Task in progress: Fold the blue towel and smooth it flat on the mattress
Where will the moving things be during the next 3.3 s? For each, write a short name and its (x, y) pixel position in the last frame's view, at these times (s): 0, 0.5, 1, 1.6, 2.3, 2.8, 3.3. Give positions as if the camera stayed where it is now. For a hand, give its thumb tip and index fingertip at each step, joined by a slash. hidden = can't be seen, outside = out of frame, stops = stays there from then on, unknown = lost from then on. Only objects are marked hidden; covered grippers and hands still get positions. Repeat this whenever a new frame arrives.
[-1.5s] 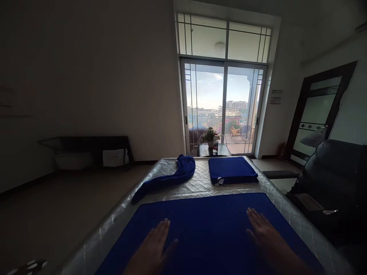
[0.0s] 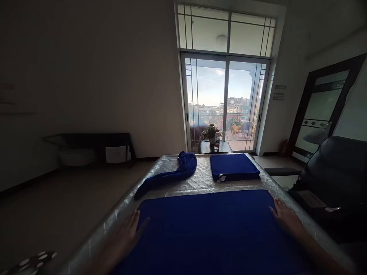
blue towel: (209, 230) (209, 227) (209, 228) (209, 229) (209, 231) (210, 227) (212, 223)
left hand: (144, 221)/(139, 212) (214, 205)/(212, 196) (201, 205)/(197, 196) (149, 207)/(144, 200) (148, 209)/(145, 200) (173, 197)/(163, 192) (199, 205)/(194, 195)
right hand: (271, 208)/(274, 199) (214, 203)/(213, 194) (224, 201)/(225, 192) (263, 198)/(265, 191) stops

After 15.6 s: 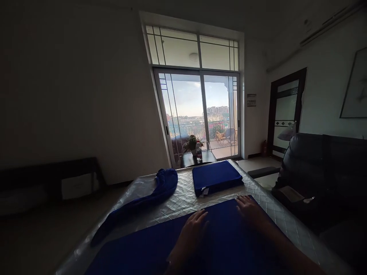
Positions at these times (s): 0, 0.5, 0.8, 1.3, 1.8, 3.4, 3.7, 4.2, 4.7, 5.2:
blue towel: (192, 241) (195, 239) (191, 247) (186, 250) (187, 249) (191, 244) (191, 244) (192, 247) (191, 249) (190, 249)
left hand: (207, 222)/(210, 214) (197, 225)/(191, 214) (173, 233)/(168, 221) (170, 232)/(168, 220) (169, 234)/(169, 221) (116, 255)/(126, 238) unknown
right hand: (237, 207)/(234, 199) (235, 213)/(235, 202) (236, 211)/(237, 200) (193, 225)/(192, 212) (198, 223)/(199, 209) (246, 203)/(246, 195) (227, 205)/(223, 195) (194, 227)/(188, 212) (211, 216)/(211, 205) (245, 203)/(244, 195)

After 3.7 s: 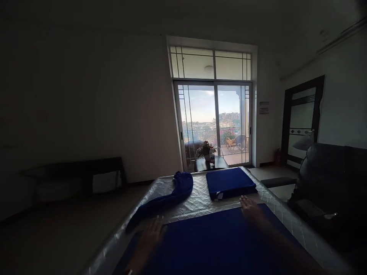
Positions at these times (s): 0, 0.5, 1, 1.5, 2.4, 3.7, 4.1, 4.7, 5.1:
blue towel: (209, 243) (210, 245) (209, 247) (208, 247) (212, 251) (208, 247) (207, 249) (209, 249) (209, 245)
right hand: (243, 210)/(238, 200) (212, 227)/(206, 212) (227, 219)/(226, 208) (260, 210)/(259, 203) (219, 227)/(217, 215) (252, 211)/(248, 204) (260, 212)/(254, 206) (245, 215)/(242, 207) (208, 225)/(206, 214)

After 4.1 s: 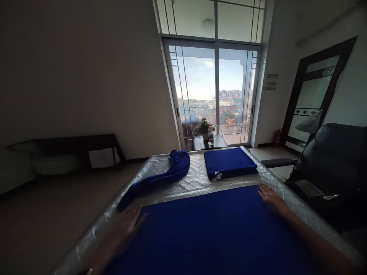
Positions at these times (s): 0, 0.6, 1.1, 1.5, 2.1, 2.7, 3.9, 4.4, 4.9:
left hand: (143, 217)/(145, 206) (161, 213)/(165, 201) (209, 208)/(209, 196) (210, 207)/(207, 197) (139, 218)/(139, 208) (141, 218)/(140, 208) (174, 238)/(174, 220) unknown
right hand: (261, 194)/(254, 188) (246, 199)/(243, 189) (206, 207)/(203, 195) (206, 207)/(205, 195) (254, 193)/(252, 185) (260, 192)/(259, 184) (235, 219)/(235, 203) (278, 216)/(276, 201) (271, 221)/(262, 207)

